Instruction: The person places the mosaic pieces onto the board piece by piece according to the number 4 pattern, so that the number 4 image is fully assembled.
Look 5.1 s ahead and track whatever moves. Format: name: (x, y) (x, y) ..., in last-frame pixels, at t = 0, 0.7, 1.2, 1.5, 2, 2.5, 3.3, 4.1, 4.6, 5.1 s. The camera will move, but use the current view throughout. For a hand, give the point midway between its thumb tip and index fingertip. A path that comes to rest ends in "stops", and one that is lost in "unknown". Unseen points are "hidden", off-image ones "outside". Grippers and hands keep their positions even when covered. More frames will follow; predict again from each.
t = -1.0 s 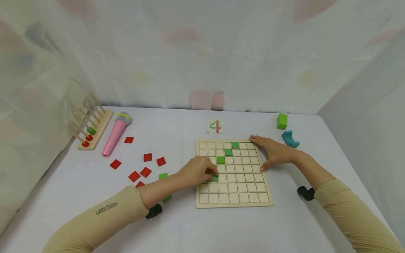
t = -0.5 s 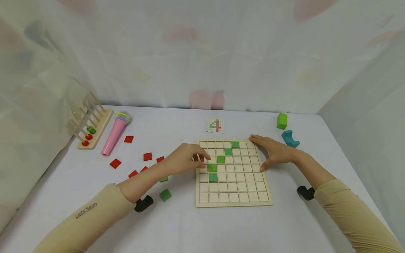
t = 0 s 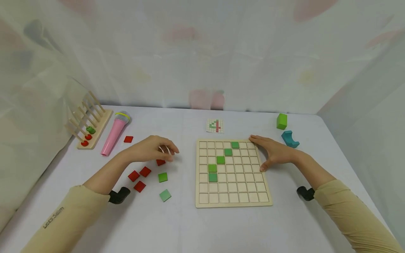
bright green square tile: (163, 177) (163, 177) (163, 178) (165, 179) (172, 176) (184, 169) (210, 167) (222, 176) stops
left hand: (170, 157) (159, 178) (159, 180) (161, 179) (167, 178) (181, 169) (206, 166) (218, 175) stops

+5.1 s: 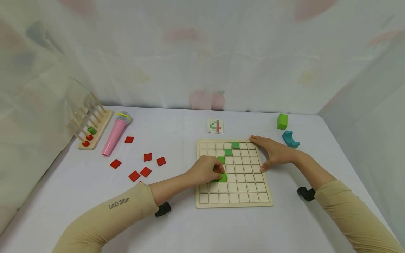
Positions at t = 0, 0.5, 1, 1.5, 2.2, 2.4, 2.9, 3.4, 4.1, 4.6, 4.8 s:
pale green square tile: (166, 196) (166, 196) (166, 196) (166, 196) (166, 196) (166, 195) (170, 193) (180, 189) (201, 181) (215, 178) (220, 176)
left hand: (218, 178) (218, 178) (212, 170) (190, 171) (165, 198) (163, 200) (165, 196) (176, 192) (199, 181) (213, 179) (217, 176)

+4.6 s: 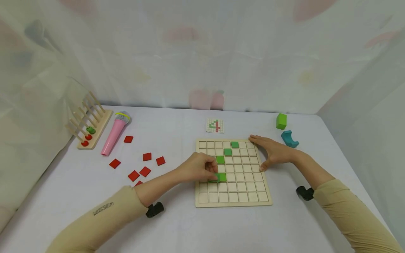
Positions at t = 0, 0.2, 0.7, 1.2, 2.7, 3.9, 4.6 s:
pale green square tile: (215, 178) (220, 176) (229, 178) stops
left hand: (212, 178) (217, 176) (226, 178) (227, 177) (227, 175) (139, 134) (136, 138)

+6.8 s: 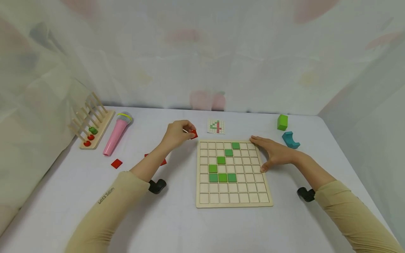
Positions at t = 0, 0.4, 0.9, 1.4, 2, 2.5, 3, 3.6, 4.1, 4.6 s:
red square tile: (194, 134) (217, 131) (237, 141) (237, 152) stops
left hand: (190, 133) (214, 130) (233, 140) (234, 150) (234, 152) (234, 151) (234, 142) (196, 135) (156, 145) (150, 150)

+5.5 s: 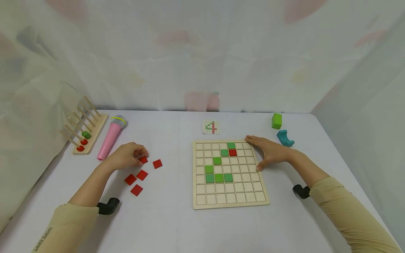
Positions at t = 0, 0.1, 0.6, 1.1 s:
red square tile: (144, 160) (143, 159) (142, 157) (153, 147)
left hand: (140, 161) (139, 162) (139, 159) (149, 150)

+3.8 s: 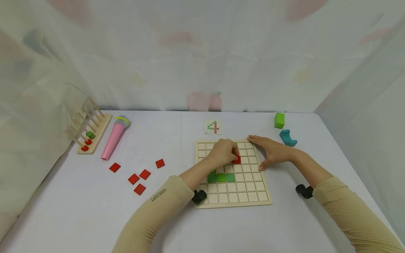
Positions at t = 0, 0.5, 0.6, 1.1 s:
left hand: (234, 159) (233, 159) (234, 159) (221, 144)

